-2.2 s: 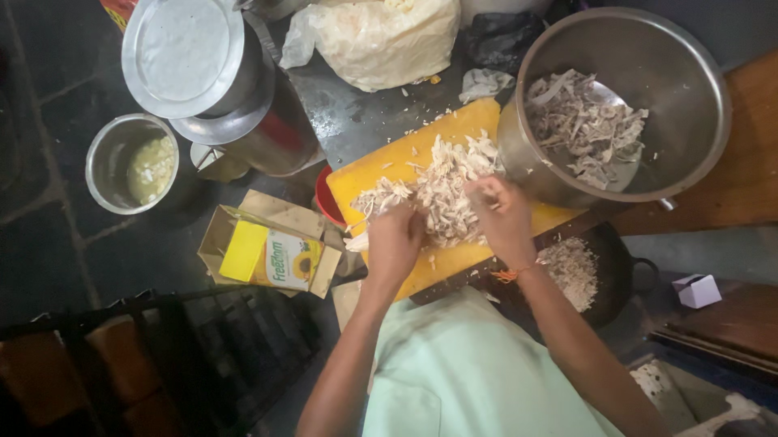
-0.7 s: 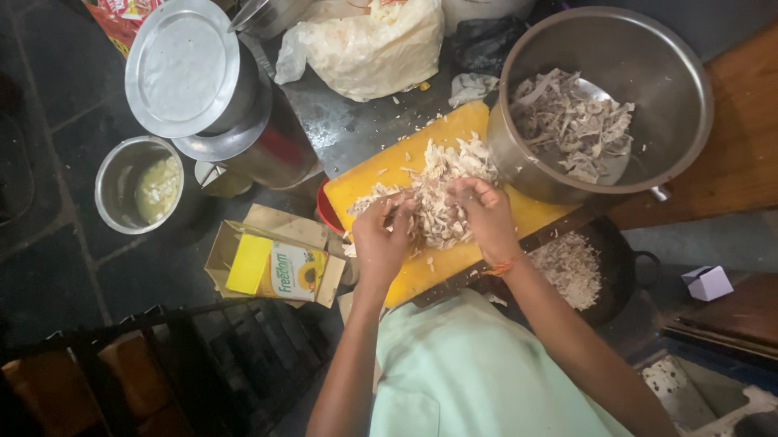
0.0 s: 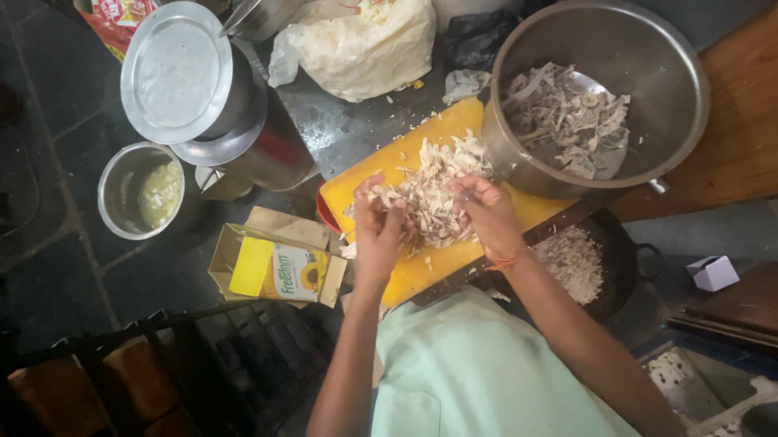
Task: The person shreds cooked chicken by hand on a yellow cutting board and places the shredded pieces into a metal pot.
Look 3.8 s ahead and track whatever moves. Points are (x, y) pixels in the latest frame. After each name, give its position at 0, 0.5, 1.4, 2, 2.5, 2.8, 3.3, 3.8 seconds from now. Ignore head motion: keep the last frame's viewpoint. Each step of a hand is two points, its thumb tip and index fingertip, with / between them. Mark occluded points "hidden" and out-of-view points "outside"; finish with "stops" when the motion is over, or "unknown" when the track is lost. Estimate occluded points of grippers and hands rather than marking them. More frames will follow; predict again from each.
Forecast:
small bony chicken piece: (389, 198) (422, 204) (430, 205) (425, 209) (428, 207) (457, 133) (529, 113) hidden
left hand: (398, 204)/(381, 180) (414, 205)/(428, 199) (439, 210)/(437, 209) (430, 215)/(427, 212) (426, 208)/(418, 206) (474, 162)/(471, 147) (523, 148)/(536, 132) (459, 188)/(444, 151)
right hand: (457, 195)/(452, 189) (462, 204)/(450, 188) (448, 221)/(432, 192) (442, 219)/(433, 205) (447, 214)/(448, 213) (445, 206)/(444, 200) (443, 213)/(441, 209) (464, 198)/(455, 179)

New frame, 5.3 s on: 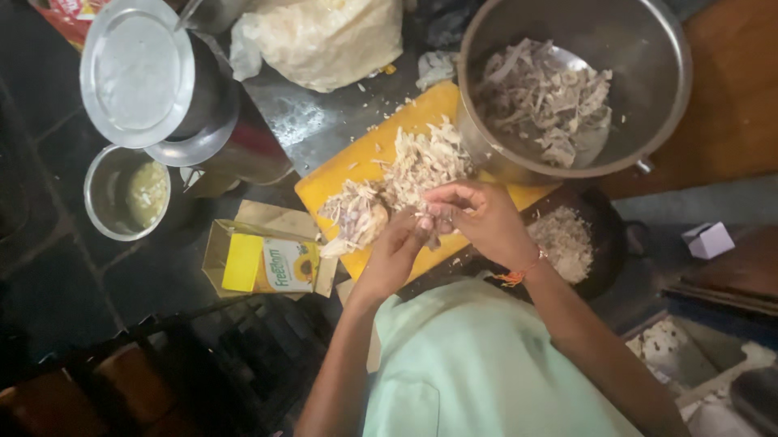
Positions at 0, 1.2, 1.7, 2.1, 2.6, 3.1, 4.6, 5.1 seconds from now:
large cooked chicken chunk: (354, 215) (354, 215) (354, 215) (354, 215) (354, 215) (354, 215) (363, 222) (331, 199)
small bony chicken piece: (428, 221) (400, 213) (410, 212) (387, 191) (456, 109) hidden hidden hidden
left hand: (428, 223)/(439, 235) (402, 214)/(413, 212) (415, 222)/(414, 217) (394, 194)/(400, 187) (473, 122)/(465, 107) (452, 67)/(425, 31) (342, 242)/(343, 237) (321, 227)/(325, 226)
right hand: (434, 210)/(427, 201) (419, 214)/(413, 200) (425, 216)/(418, 210) (428, 209)/(427, 202) (425, 209)/(423, 195) (420, 207)/(414, 201) (451, 275)/(445, 254) (358, 212)/(338, 182)

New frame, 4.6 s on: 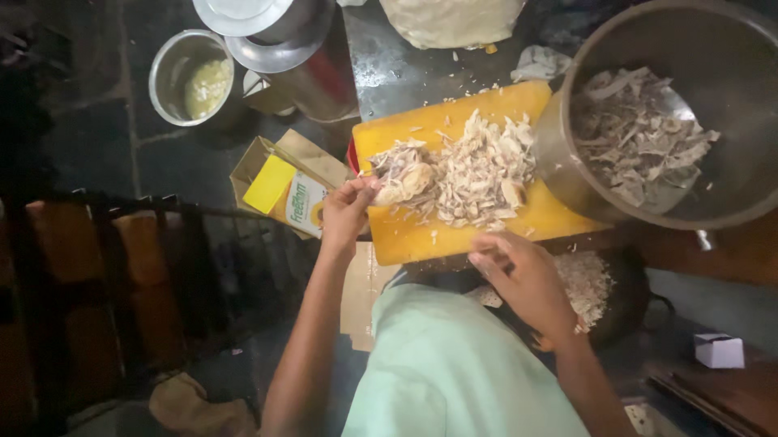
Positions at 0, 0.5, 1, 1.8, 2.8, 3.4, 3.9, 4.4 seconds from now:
large cooked chicken chunk: (402, 175) (382, 139) (369, 118) (390, 143) (386, 134) (371, 121) (362, 116) (362, 119)
left hand: (374, 186)/(377, 183) (360, 163)/(364, 164) (371, 143)/(347, 114) (380, 137)/(372, 103) (385, 141)/(366, 107) (374, 136)/(349, 97) (383, 135)/(356, 97) (436, 159)/(442, 146)
right hand: (473, 257)/(474, 236) (404, 162)/(396, 124) (395, 158)/(376, 94) (397, 154)/(395, 123) (467, 151)/(459, 142) (430, 132)/(430, 128) (461, 138)/(455, 145) (465, 166)/(459, 160)

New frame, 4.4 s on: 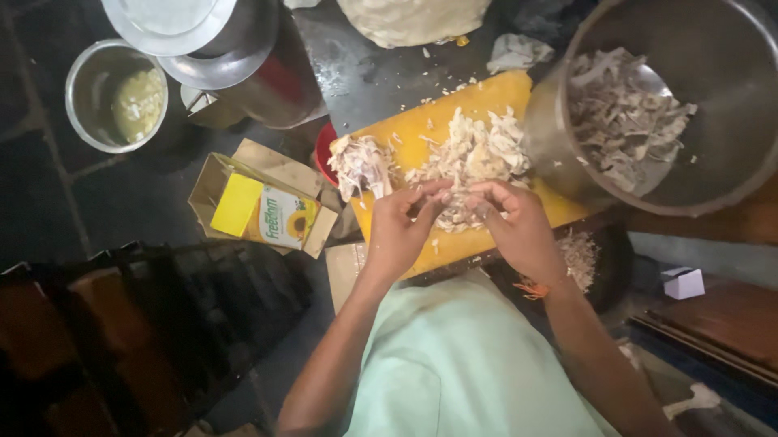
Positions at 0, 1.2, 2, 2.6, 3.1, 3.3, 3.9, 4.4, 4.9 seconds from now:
thin chicken bone with meat: (455, 194) (434, 183) (439, 209) (451, 214) (454, 206) (454, 208) (438, 197) (441, 212) (404, 213)
left hand: (443, 201)/(446, 185) (427, 184)/(435, 176) (444, 206)/(451, 198) (454, 216)/(463, 212) (452, 206)/(462, 199) (456, 209)/(465, 206) (437, 196)/(441, 197) (438, 213)/(443, 214) (404, 203)/(411, 202)
right hand: (472, 203)/(463, 196) (479, 195)/(472, 177) (506, 184)/(497, 173) (516, 187)/(515, 172) (464, 207)/(463, 190) (467, 200)/(463, 189) (458, 206)/(453, 197) (453, 216)/(449, 209) (465, 195)/(467, 190)

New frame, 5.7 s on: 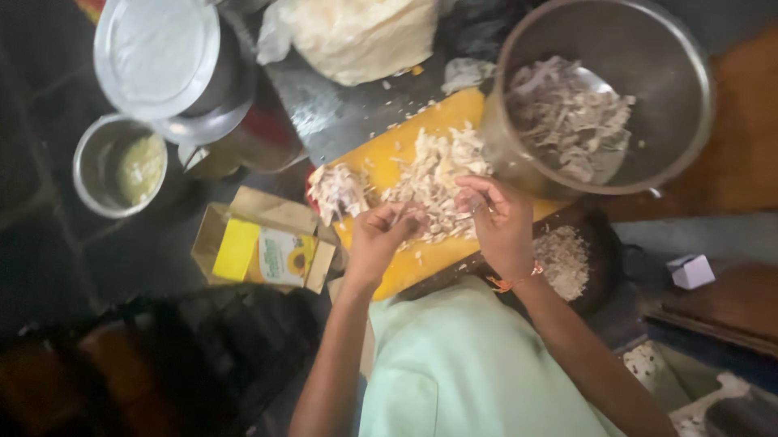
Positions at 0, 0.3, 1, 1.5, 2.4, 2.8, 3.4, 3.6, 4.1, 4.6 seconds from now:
large cooked chicken chunk: (339, 191) (339, 191) (339, 191) (339, 191) (339, 191) (339, 191) (337, 179) (339, 179) (341, 187) (352, 179)
thin chicken bone with meat: (411, 215) (511, 99) hidden hidden hidden hidden hidden hidden hidden hidden
left hand: (417, 214)/(424, 212) (508, 122)/(504, 106) (464, 118)/(486, 119) (417, 159)/(435, 151) (347, 165)/(333, 146) (295, 233)/(289, 228) (353, 189)/(305, 164) (335, 187)/(302, 164) (320, 193)/(313, 169) (359, 189)/(326, 167)
right hand: (469, 195)/(459, 183) (475, 201)/(468, 198) (482, 200)/(477, 190) (436, 195)/(438, 188) (421, 232)/(417, 218) (403, 222)/(389, 214) (406, 183)/(405, 163) (373, 189)/(372, 169) (356, 192)/(352, 181) (396, 150)/(392, 146)

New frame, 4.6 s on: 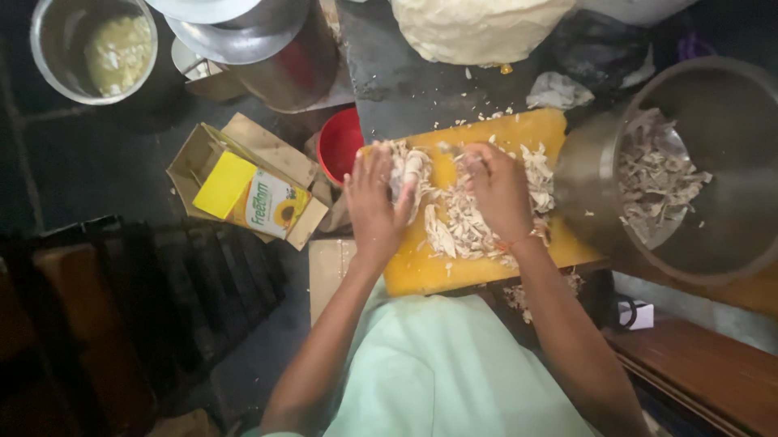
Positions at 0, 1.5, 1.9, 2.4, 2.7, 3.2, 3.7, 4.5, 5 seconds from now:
small pale chicken piece: hidden (446, 216) (466, 230) (471, 234) (453, 222) (458, 217) (448, 221) (443, 220) (591, 186)
left hand: (412, 187)/(386, 151) (448, 219)/(449, 214) (474, 240)/(467, 234) (465, 242)/(466, 231) (451, 229)/(456, 226) (462, 233)/(461, 230) (455, 233)/(455, 225) (447, 225)/(447, 217) (598, 196)/(597, 179)
right hand: (468, 161)/(462, 153) (504, 219)/(499, 195) (496, 222)/(491, 214) (490, 236)/(486, 221) (493, 228)/(485, 223) (475, 234)/(467, 213) (466, 232)/(459, 222) (482, 230)/(480, 211) (511, 242)/(511, 234)

